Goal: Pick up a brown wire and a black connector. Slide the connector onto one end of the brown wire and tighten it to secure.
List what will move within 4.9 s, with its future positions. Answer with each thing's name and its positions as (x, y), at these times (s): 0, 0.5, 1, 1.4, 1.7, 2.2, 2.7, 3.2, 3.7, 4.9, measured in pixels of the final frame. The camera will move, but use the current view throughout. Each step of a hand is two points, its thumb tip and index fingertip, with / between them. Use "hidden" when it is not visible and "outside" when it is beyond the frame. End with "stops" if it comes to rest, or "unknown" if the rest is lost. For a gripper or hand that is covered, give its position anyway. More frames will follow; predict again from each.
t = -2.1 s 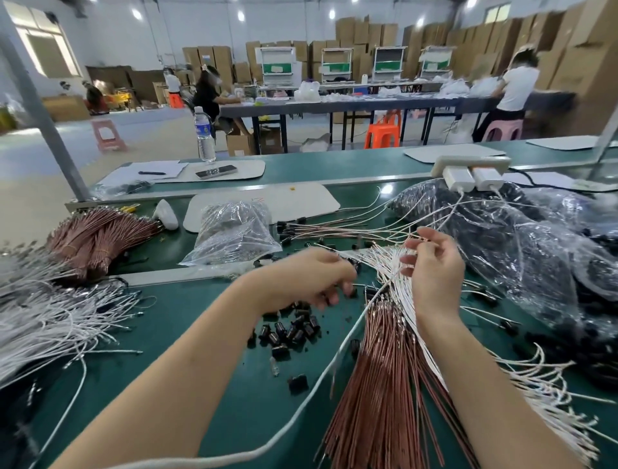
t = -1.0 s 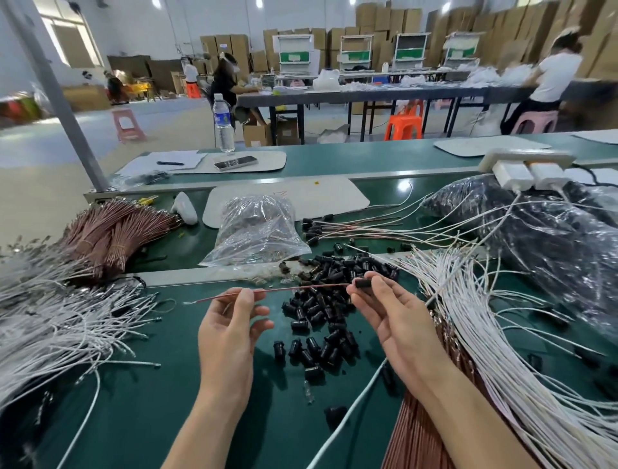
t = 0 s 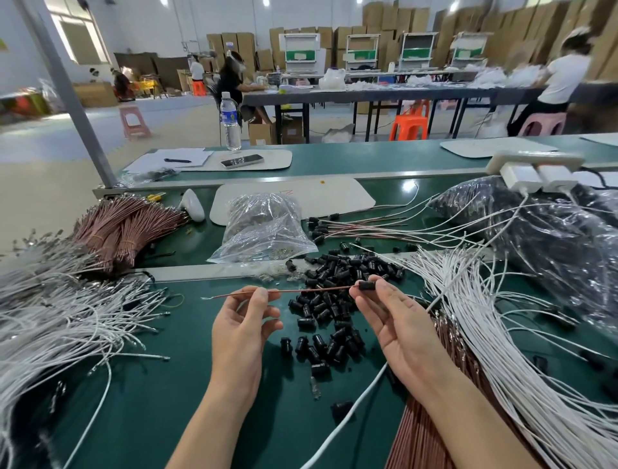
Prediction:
brown wire: (285, 291) (287, 288) (307, 297) (347, 298) (381, 289) (502, 282) (525, 296) (471, 287) (435, 289) (432, 289)
black connector: (367, 285) (368, 288) (368, 285) (331, 303) (332, 304) (471, 271) (493, 281) (417, 274) (383, 284) (380, 288)
white wire: hidden hidden hidden hidden hidden hidden hidden (297, 219) (264, 286) (276, 313)
left hand: (259, 290)/(260, 292) (267, 290)/(269, 294) (288, 298)/(285, 301) (318, 311)/(318, 308) (316, 312)/(320, 311) (349, 293)/(353, 285) (412, 272)/(429, 270) (277, 206)/(289, 208) (251, 281)/(259, 277) (337, 323)/(345, 313)
right hand: (376, 285)/(362, 280) (382, 284)/(364, 279) (380, 283)/(365, 278) (343, 298)/(330, 285) (345, 298)/(331, 285) (480, 275)/(474, 263) (509, 287)/(506, 273) (428, 276)/(418, 265) (394, 287)/(385, 274) (389, 287)/(381, 275)

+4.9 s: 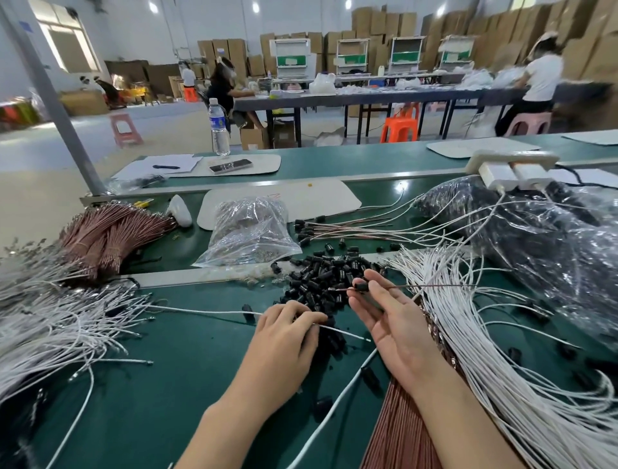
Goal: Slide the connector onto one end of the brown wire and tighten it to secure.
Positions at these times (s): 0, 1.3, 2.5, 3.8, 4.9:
brown wire: (410, 286) (398, 283) (391, 292) (352, 292) (386, 302)
black connector: (361, 287) (344, 291) (346, 290) (300, 300) (317, 308)
white wire: (259, 314) (239, 329) (235, 332) (258, 311) (363, 295)
left hand: (318, 323)/(328, 312) (291, 305)/(298, 296) (301, 307)/(305, 311) (290, 308)/(296, 291) (311, 315)/(319, 299)
right hand: (370, 286)/(361, 274) (355, 288)/(345, 275) (356, 285)/(343, 280) (365, 280)/(357, 279) (324, 299)/(313, 293)

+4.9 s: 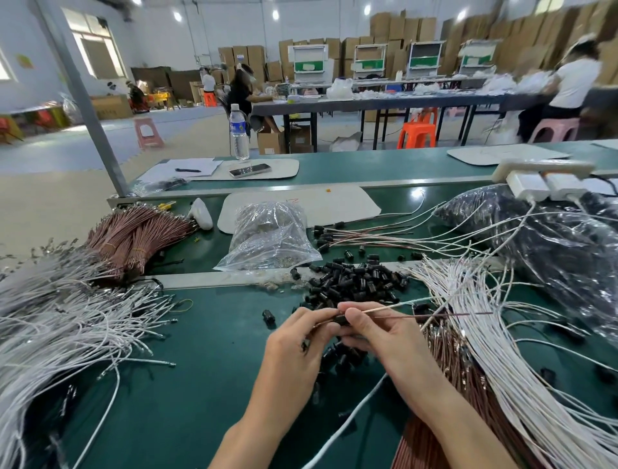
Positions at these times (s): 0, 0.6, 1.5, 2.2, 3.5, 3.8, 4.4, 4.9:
brown wire: (413, 315) (420, 316) (420, 318) (418, 315) (411, 303) (409, 303) (411, 302) (412, 298)
black connector: (341, 318) (348, 316) (350, 315) (345, 322) (352, 316) (355, 317) stops
white wire: (388, 307) (405, 303) (409, 304) (409, 305) (411, 304) stops
left hand: (334, 325)/(343, 309) (332, 318)/(335, 314) (326, 316)/(335, 321) (327, 322)/(334, 324) (326, 324)/(334, 321) (329, 326)/(336, 322) (330, 326)/(339, 328) (334, 329)/(339, 334)
right hand: (348, 310)/(337, 302) (358, 303)/(345, 297) (361, 303)/(343, 302) (354, 308)/(337, 309) (345, 318)/(340, 306) (338, 324)/(342, 308) stops

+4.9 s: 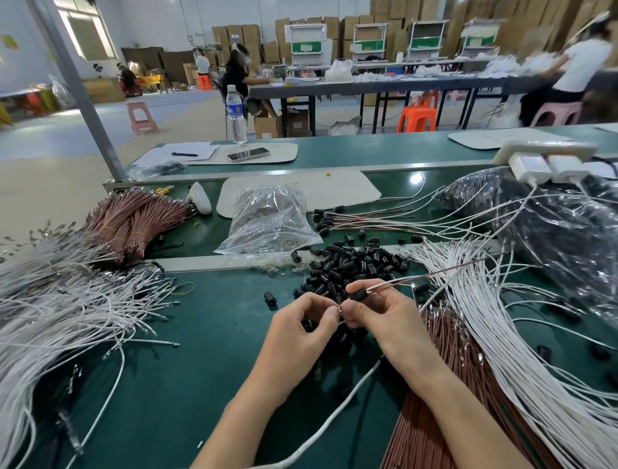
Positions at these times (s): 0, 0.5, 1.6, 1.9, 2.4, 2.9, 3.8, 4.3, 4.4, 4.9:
brown wire: (412, 278) (418, 287) (427, 279) (428, 278) (429, 280) (431, 285) (423, 285) (424, 286) (422, 285) (419, 285)
black connector: (358, 295) (361, 295) (379, 282) (380, 282) (382, 281) (386, 283) (383, 282) (383, 281) (382, 281) (379, 284)
white wire: (413, 280) (413, 279) (413, 263) (414, 262) (416, 262) (416, 265) stops
left hand: (335, 308)/(340, 313) (335, 304)/(341, 307) (299, 259)/(288, 253) (303, 266)/(320, 249) (300, 289)/(313, 278) (298, 293)/(296, 283) (331, 284)/(343, 280) (340, 297)/(344, 290) (341, 300)/(346, 293) (341, 301)/(349, 295)
right hand: (341, 304)/(346, 289) (338, 301)/(331, 298) (357, 285)/(348, 286) (358, 283)/(348, 285) (359, 283)/(348, 289) (366, 287)/(354, 294) (362, 283)/(350, 288) (362, 283)/(350, 294) (361, 282)/(348, 292) (356, 285)/(344, 290)

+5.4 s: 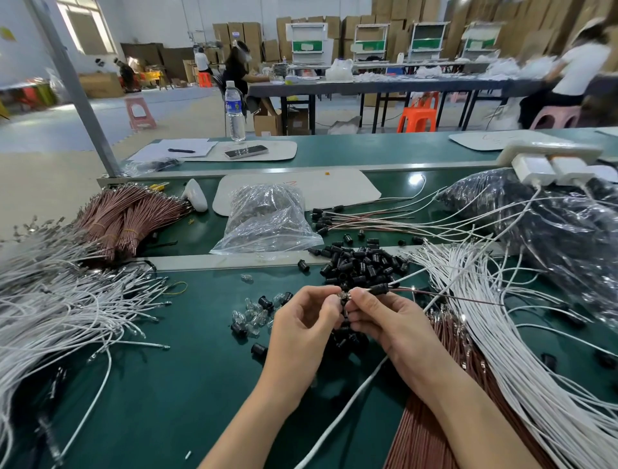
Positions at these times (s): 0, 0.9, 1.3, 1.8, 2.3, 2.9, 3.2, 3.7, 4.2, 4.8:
brown wire: (422, 292) (422, 293) (422, 294) (423, 292) (424, 293) (417, 296) (416, 292) (410, 287) stops
black connector: (379, 289) (379, 290) (380, 291) (379, 292) (378, 293) (374, 293) (374, 293) (359, 289) (346, 299) (331, 301)
white wire: (416, 273) (416, 273) (417, 273) (417, 274) (417, 275) (415, 277) (416, 275) (410, 273) (406, 275) (407, 288)
small clear bulb: (344, 299) (344, 298) (346, 299) (346, 299) (345, 302) (342, 303) (343, 305) (329, 299) hidden hidden
left hand: (335, 300)/(343, 294) (334, 299)/(344, 293) (338, 302)/(346, 293) (340, 305)/(347, 293) (345, 310)/(348, 292) (347, 310)/(349, 298) (348, 312)/(349, 299) (338, 303)/(337, 295) (335, 308)/(341, 294) (348, 304)/(341, 291)
right hand: (356, 290)/(344, 298) (355, 290)/(342, 297) (357, 291)/(342, 300) (355, 293)/(341, 296) (356, 294)/(340, 300) (354, 295)/(339, 303) (353, 295)/(339, 301) (369, 283)/(346, 286) (355, 287)/(334, 297) (351, 295)/(346, 291)

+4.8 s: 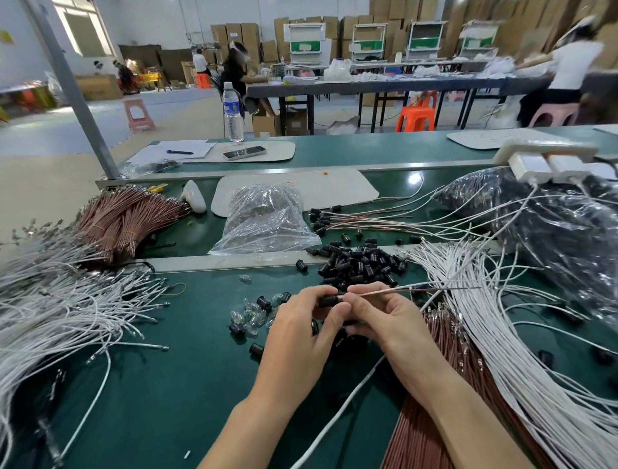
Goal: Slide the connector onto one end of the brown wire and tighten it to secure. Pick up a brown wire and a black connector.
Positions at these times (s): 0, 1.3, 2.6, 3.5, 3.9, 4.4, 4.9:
brown wire: (404, 289) (409, 292) (392, 215) hidden hidden hidden hidden
black connector: (328, 301) (316, 297) (323, 215) hidden hidden hidden hidden
white wire: (404, 286) (403, 289) (393, 212) hidden hidden hidden hidden
brown wire: hidden hidden hidden hidden hidden (375, 284) (294, 272)
left hand: (345, 304)/(338, 291) (322, 292)/(322, 312) (314, 205)/(318, 218) (430, 347)/(416, 362) (450, 297)/(440, 314) (377, 313)/(372, 328) (273, 257)/(280, 261)
right hand: (348, 294)/(344, 290) (349, 293)/(345, 299) (431, 198)/(424, 197) (448, 232)/(435, 222) (483, 215)/(471, 199) (420, 258)/(403, 249) (355, 276)/(348, 270)

